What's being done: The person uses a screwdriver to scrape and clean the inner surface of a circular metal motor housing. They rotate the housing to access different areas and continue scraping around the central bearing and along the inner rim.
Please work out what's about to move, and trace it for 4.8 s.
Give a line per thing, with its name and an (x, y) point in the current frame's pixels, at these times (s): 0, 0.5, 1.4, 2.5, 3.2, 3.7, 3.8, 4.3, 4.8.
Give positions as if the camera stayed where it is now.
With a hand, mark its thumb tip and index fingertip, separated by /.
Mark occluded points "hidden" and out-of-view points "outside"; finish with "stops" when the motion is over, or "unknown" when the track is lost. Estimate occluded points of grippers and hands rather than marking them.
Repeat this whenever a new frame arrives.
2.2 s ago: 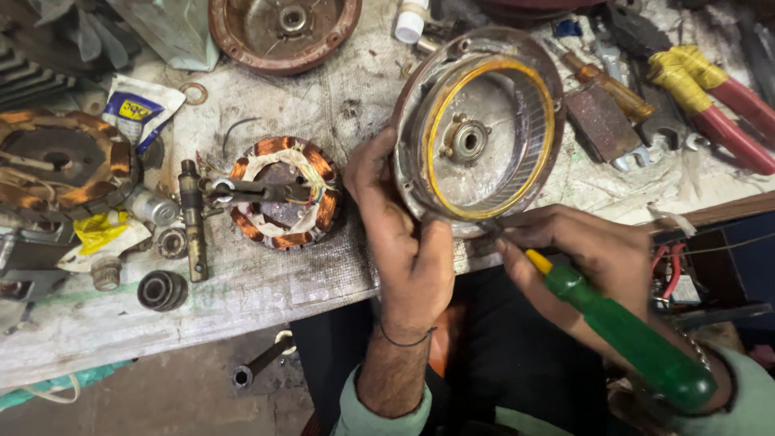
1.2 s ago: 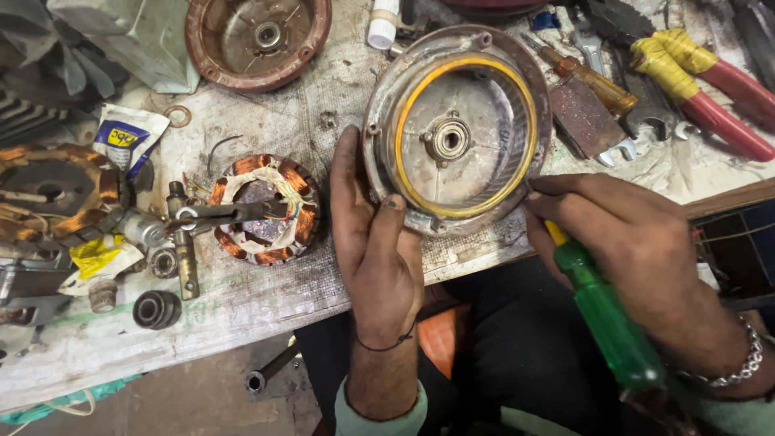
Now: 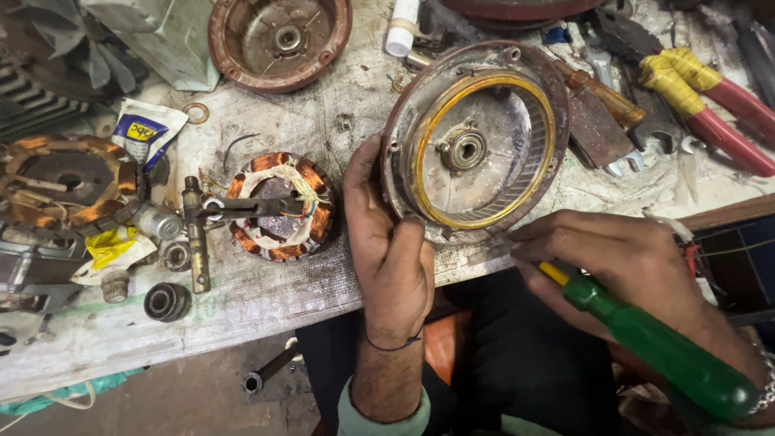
green-handled screwdriver: (615, 317) (622, 301) (630, 281) (708, 267) (629, 193) (694, 114) (691, 112) (654, 167) (750, 78)
left hand: (420, 222)/(376, 141) (423, 218)/(377, 138) (418, 221)/(374, 142) (415, 224)/(366, 146) (429, 223)/(390, 150) (438, 216)/(394, 147) (439, 214)/(393, 145) (443, 219)/(396, 148) (440, 209)/(387, 144)
right hand: (531, 276)/(524, 256) (528, 275)/(518, 258) (534, 265)/(526, 250) (611, 225)/(629, 210) (539, 108)/(559, 101) (575, 89)/(598, 88) (566, 88)/(596, 87) (552, 88)/(568, 99) (652, 61)/(675, 65)

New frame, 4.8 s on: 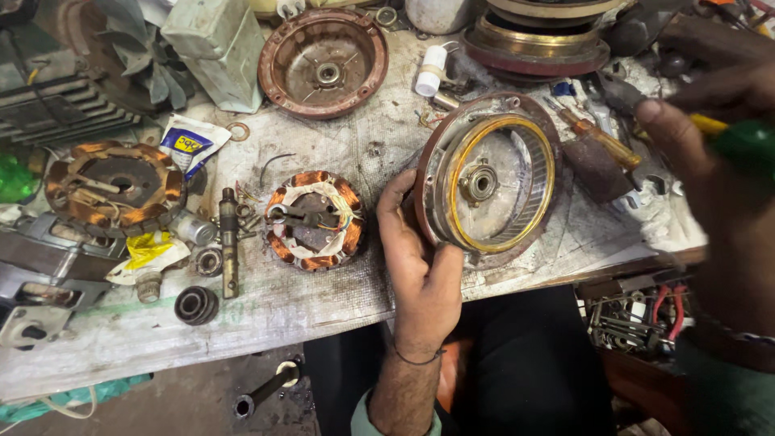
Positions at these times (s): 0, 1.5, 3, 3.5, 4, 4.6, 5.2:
round motor housing with brass-colored ring: (489, 179) (478, 182) (582, 136) (581, 114) (590, 118) (484, 171) (473, 169)
green-handled screwdriver: (727, 139) (569, 179) stops
left hand: (457, 235)/(412, 173) (528, 252)/(454, 163) (480, 232)/(421, 174) (483, 227)/(430, 168) (483, 230)/(431, 168) (445, 247)/(400, 177) (452, 252)/(390, 185)
right hand: (644, 119)/(662, 123) (528, 276)/(529, 192) (641, 160)/(608, 143) (627, 147)/(605, 146) (608, 190)/(618, 146) (532, 297)/(563, 176) (580, 226)/(593, 199)

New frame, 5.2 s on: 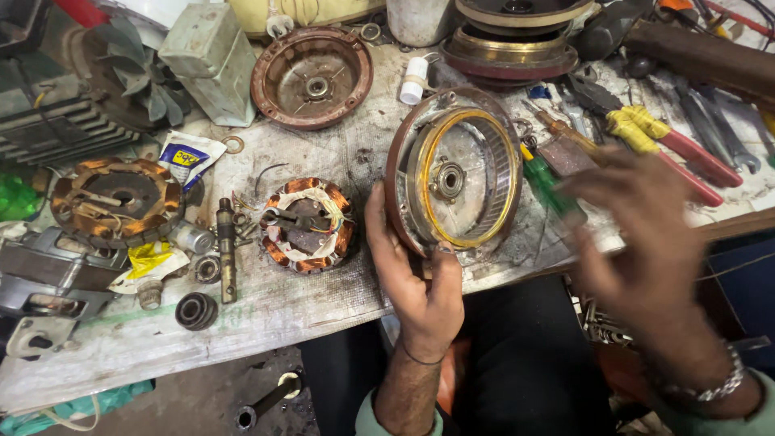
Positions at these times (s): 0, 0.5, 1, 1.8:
round motor housing with brass-colored ring: (455, 173) (456, 187) (498, 177) (463, 192)
reddish-brown sandpaper piece: (567, 157) (567, 157) (566, 160) (618, 78)
left hand: (440, 253)/(378, 191) (442, 247)/(420, 163) (494, 209)/(460, 136) (468, 220)/(435, 147)
right hand: (560, 223)/(570, 197) (570, 187)/(602, 151) (583, 182)/(597, 144) (607, 100)/(626, 91)

